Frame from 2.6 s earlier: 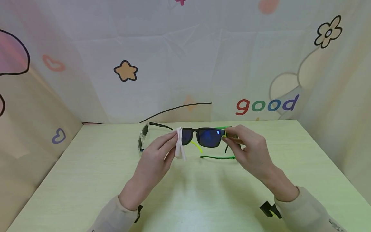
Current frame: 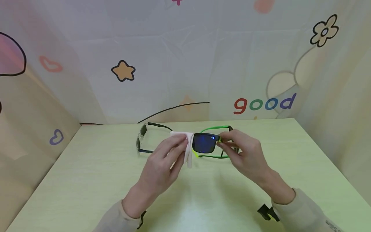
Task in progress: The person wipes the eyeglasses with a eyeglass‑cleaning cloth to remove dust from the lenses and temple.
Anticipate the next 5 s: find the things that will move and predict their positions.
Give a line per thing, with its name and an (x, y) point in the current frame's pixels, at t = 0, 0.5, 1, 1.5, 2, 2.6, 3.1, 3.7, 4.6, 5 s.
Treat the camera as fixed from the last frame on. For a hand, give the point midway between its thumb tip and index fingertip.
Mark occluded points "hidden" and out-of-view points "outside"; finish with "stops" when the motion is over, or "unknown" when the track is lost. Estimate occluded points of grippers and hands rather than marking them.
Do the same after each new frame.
black sunglasses with neon yellow temples: (195, 139) (193, 140) (192, 140) (192, 145) (193, 151) (194, 155) (194, 154) (192, 154) (189, 150) (184, 151)
white cleaning cloth: (188, 146) (184, 144) (183, 143) (185, 145) (188, 154) (191, 158) (190, 157) (188, 156) (192, 152) (199, 153)
left hand: (187, 146) (184, 143) (182, 141) (185, 142) (188, 148) (190, 154) (190, 153) (187, 155) (194, 153) (199, 154)
right hand: (216, 141) (217, 143) (216, 143) (214, 146) (214, 146) (214, 139) (210, 139) (209, 146) (208, 149) (206, 148)

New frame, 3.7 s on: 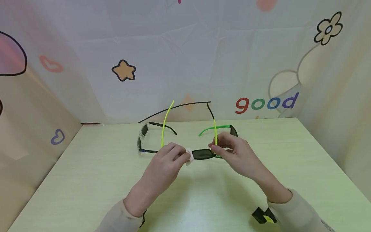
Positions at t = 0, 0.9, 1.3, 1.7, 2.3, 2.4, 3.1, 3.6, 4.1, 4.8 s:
black sunglasses with neon yellow temples: (194, 155) (190, 151) (185, 151) (185, 152) (186, 151) (187, 151) (188, 155) (187, 156) (188, 156) (189, 154)
white cleaning cloth: (190, 156) (193, 152) (200, 153) (200, 155) (202, 156) (203, 157) (203, 162) (204, 163) (206, 161) (202, 159)
left hand: (188, 155) (195, 153) (200, 155) (201, 156) (202, 158) (202, 157) (202, 163) stops
right hand: (210, 146) (210, 149) (208, 149) (207, 149) (208, 151) (208, 152) (209, 156) (208, 156) (210, 158) (212, 155)

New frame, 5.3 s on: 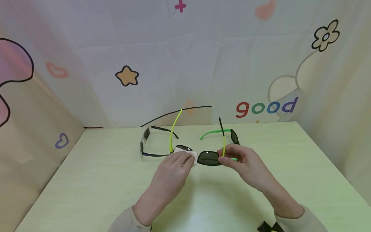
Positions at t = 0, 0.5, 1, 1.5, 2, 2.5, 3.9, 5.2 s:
black sunglasses with neon yellow temples: (198, 159) (198, 160) (198, 161) (198, 161) (196, 161) (198, 162) (215, 168) (210, 158)
white cleaning cloth: (190, 157) (190, 156) (190, 156) (191, 160) (189, 157) (191, 158) (201, 174) (203, 176)
left hand: (192, 158) (188, 157) (187, 156) (189, 160) (188, 157) (188, 157) (196, 173) (196, 173)
right hand: (216, 156) (216, 157) (217, 157) (217, 155) (216, 157) (217, 156) (225, 142) (210, 148)

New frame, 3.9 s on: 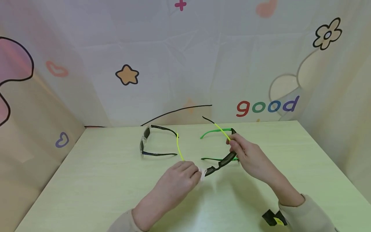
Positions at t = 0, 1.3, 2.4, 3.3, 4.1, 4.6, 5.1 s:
black sunglasses with neon yellow temples: (216, 168) (210, 157) (222, 154) (224, 153) (216, 156) (222, 153) (228, 149)
white cleaning cloth: (202, 173) (203, 175) (199, 178) (192, 177) (205, 182) (204, 179) (193, 173)
left hand: (196, 172) (197, 172) (197, 174) (191, 173) (202, 177) (200, 175) (191, 170)
right hand: (226, 141) (211, 147) (219, 143) (224, 143) (216, 147) (220, 144) (225, 141)

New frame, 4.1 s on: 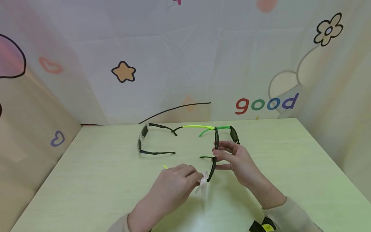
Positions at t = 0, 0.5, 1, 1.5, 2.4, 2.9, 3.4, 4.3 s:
black sunglasses with neon yellow temples: (215, 155) (220, 152) (227, 148) (222, 151) (218, 154) (224, 152) (227, 150) (217, 163)
white cleaning cloth: (203, 181) (202, 178) (191, 172) (194, 177) (203, 181) (194, 177) (181, 168) (171, 152)
left hand: (200, 176) (199, 175) (189, 169) (192, 172) (199, 175) (192, 173) (181, 164) (172, 149)
right hand: (214, 146) (218, 143) (224, 139) (221, 142) (216, 145) (221, 142) (224, 141) (214, 153)

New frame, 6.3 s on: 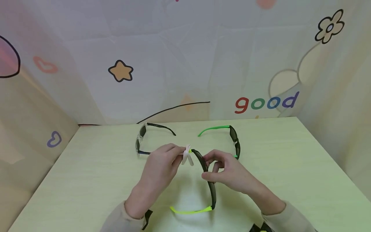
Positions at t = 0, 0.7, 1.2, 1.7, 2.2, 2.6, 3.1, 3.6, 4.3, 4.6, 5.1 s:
black sunglasses with neon yellow temples: (208, 176) (210, 171) (220, 163) (219, 164) (210, 169) (209, 171) (216, 167) (222, 163) (212, 166) (208, 167) (205, 156)
white cleaning cloth: (187, 155) (183, 150) (176, 147) (176, 146) (186, 146) (192, 148) (183, 147) (176, 146) (182, 147) (185, 147) (181, 151)
left hand: (186, 151) (183, 147) (177, 146) (176, 145) (185, 144) (190, 145) (182, 146) (177, 145) (181, 144) (183, 145) (181, 149)
right hand: (201, 166) (205, 161) (215, 153) (214, 154) (205, 159) (203, 161) (211, 157) (217, 152) (207, 157) (202, 158) (202, 147)

